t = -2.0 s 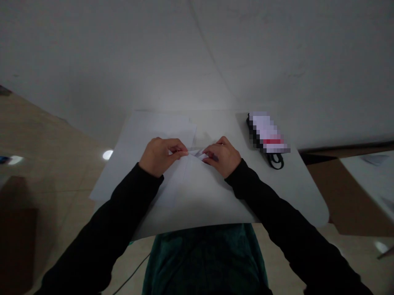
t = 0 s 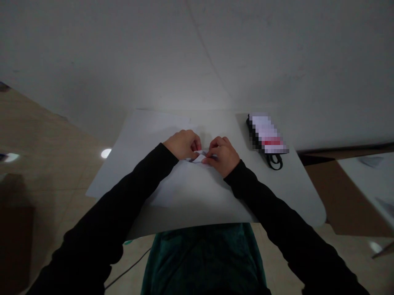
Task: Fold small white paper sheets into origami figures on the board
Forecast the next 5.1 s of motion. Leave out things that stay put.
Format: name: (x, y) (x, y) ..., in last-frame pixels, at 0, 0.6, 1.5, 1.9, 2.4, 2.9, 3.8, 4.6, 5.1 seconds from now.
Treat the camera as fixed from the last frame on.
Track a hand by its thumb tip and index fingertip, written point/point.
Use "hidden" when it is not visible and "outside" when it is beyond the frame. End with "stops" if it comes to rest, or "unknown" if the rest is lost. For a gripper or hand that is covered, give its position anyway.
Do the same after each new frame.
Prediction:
small folded white origami figure: (199, 157) (200, 156) (203, 156) (202, 156) (201, 156) (201, 155) (202, 151) stops
left hand: (195, 157)/(198, 153) (196, 150)/(201, 149) (200, 165)/(198, 163) (199, 164)/(197, 158) (200, 158)/(196, 155) (196, 156)/(191, 152) (200, 150)/(193, 148) (194, 152)/(192, 149) (200, 149)/(199, 147)
right hand: (204, 161)/(206, 159) (204, 165)/(206, 159) (204, 166)/(207, 163) (204, 159)/(205, 160) (203, 158)/(205, 158) (206, 158)/(209, 158) (207, 148)/(207, 152) (205, 152)/(207, 148) (204, 147)/(204, 146)

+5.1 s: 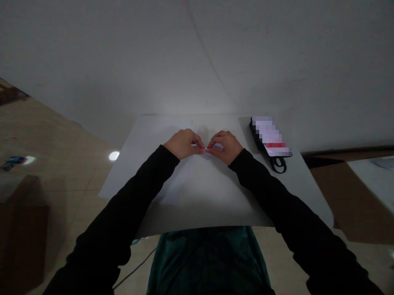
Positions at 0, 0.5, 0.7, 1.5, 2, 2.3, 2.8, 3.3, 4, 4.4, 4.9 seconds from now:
small folded white origami figure: (206, 151) (204, 150) (203, 148) (233, 121) stops
white paper sheet: (177, 144) (177, 144) (177, 144) (167, 153) (179, 155) (181, 154) (179, 137) (190, 152) (201, 134) (210, 143) (211, 141)
left hand: (204, 152)/(202, 150) (172, 136)/(164, 131) (169, 145)/(151, 128) (158, 142)/(152, 133) (169, 138)/(166, 131) (175, 148)/(171, 141) (170, 136)/(162, 138) (179, 141)/(179, 132) (189, 138)/(184, 133) (196, 140)/(195, 143) (197, 139)/(196, 141)
right hand: (207, 150)/(208, 149) (217, 156)/(218, 151) (220, 149)/(220, 152) (213, 151)/(208, 148) (203, 155)/(203, 145) (203, 155)/(202, 144) (208, 156)/(202, 142) (213, 152)/(211, 147) (213, 138)/(218, 132) (205, 143)/(215, 128) (201, 145)/(219, 123)

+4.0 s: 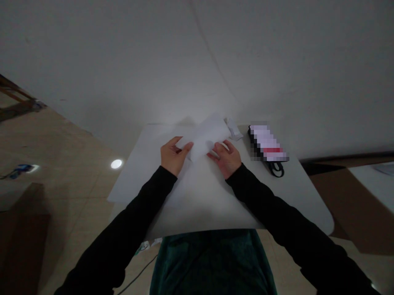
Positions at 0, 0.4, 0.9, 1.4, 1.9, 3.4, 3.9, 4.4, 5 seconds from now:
white paper sheet: (204, 139) (211, 146) (212, 144) (207, 145) (207, 144) (214, 142) (212, 142) (214, 144) (213, 145)
left hand: (193, 144)/(188, 140) (199, 146)/(198, 149) (200, 145)/(200, 147) (199, 143)/(199, 139) (201, 148)/(200, 144) (204, 144)/(204, 144) (201, 142)/(198, 144) (202, 141)/(199, 141) (202, 142)/(201, 141)
right hand: (215, 144)/(219, 139) (208, 148)/(216, 136) (203, 150)/(220, 131) (205, 149)/(208, 143) (203, 150)/(207, 147) (208, 146)/(211, 145) (208, 147)/(210, 147) (220, 139)/(221, 138) (230, 132)/(233, 130)

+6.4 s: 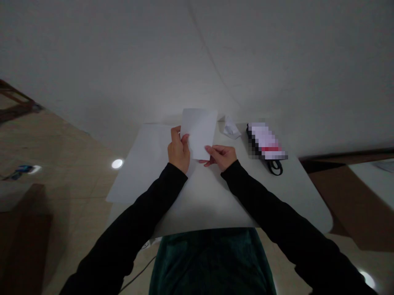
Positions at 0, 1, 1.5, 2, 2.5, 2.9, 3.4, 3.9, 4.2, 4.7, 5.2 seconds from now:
white paper sheet: (198, 134) (203, 138) (201, 152) (209, 152) (212, 155) (214, 156) (219, 158) (220, 157) (220, 157) (221, 157) (214, 156)
left hand: (188, 134)/(184, 130) (199, 142)/(196, 138) (197, 160)/(201, 150) (204, 145)/(204, 143) (211, 148)/(210, 149) (210, 146)/(205, 142) (213, 149)/(208, 143) (212, 147)/(209, 143) (211, 147)/(209, 143) (212, 147)/(209, 142) (206, 142)/(203, 140)
right hand: (205, 145)/(205, 152) (222, 143)/(215, 140) (217, 145)/(214, 148) (219, 144)/(221, 145) (221, 140)/(221, 140) (220, 141)/(221, 143) (217, 142)/(220, 145) (218, 144)/(221, 146) (218, 144)/(222, 144) (218, 143)/(221, 145) (216, 141)/(219, 130)

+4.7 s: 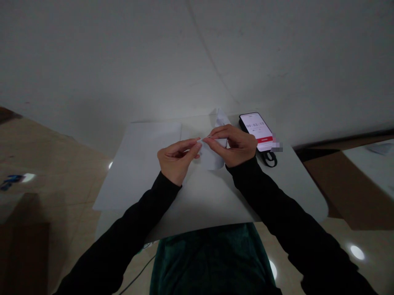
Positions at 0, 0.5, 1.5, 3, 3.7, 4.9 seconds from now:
white paper sheet: (211, 155) (204, 154) (197, 151) (196, 147) (188, 142) (189, 143)
left hand: (201, 145)/(197, 140) (194, 140)/(191, 137) (189, 135)/(186, 134) (183, 132)/(180, 131) (176, 128)/(172, 128) (184, 136)/(178, 132)
right hand: (206, 141)/(210, 142) (205, 138)/(208, 126) (208, 134)/(212, 135) (201, 139)/(203, 145) (194, 149)/(197, 154) (201, 150)/(201, 152)

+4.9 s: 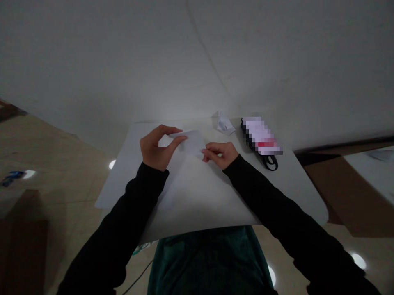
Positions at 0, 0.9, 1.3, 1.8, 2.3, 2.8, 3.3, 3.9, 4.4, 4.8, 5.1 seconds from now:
white paper sheet: (190, 143) (192, 137) (193, 139) (190, 140) (192, 142) (188, 146) (186, 152) (190, 145) (204, 152) (200, 145) (201, 153)
left hand: (186, 137)/(180, 132) (193, 150)/(193, 153) (195, 151)/(195, 152) (197, 153)/(195, 149) (173, 130)/(175, 122) (175, 135)/(178, 125) (180, 140)/(179, 124) (183, 140)/(167, 112) (199, 146)/(202, 123) (194, 150)/(184, 118) (193, 153)/(194, 150)
right hand: (202, 151)/(202, 153) (207, 146)/(206, 133) (210, 146)/(204, 133) (208, 146)/(203, 138) (211, 142)/(206, 140) (201, 151)/(201, 144) (196, 156)/(196, 148) (206, 154)/(211, 128) (205, 157)/(214, 135) (218, 147)/(212, 143) (214, 161)/(206, 158)

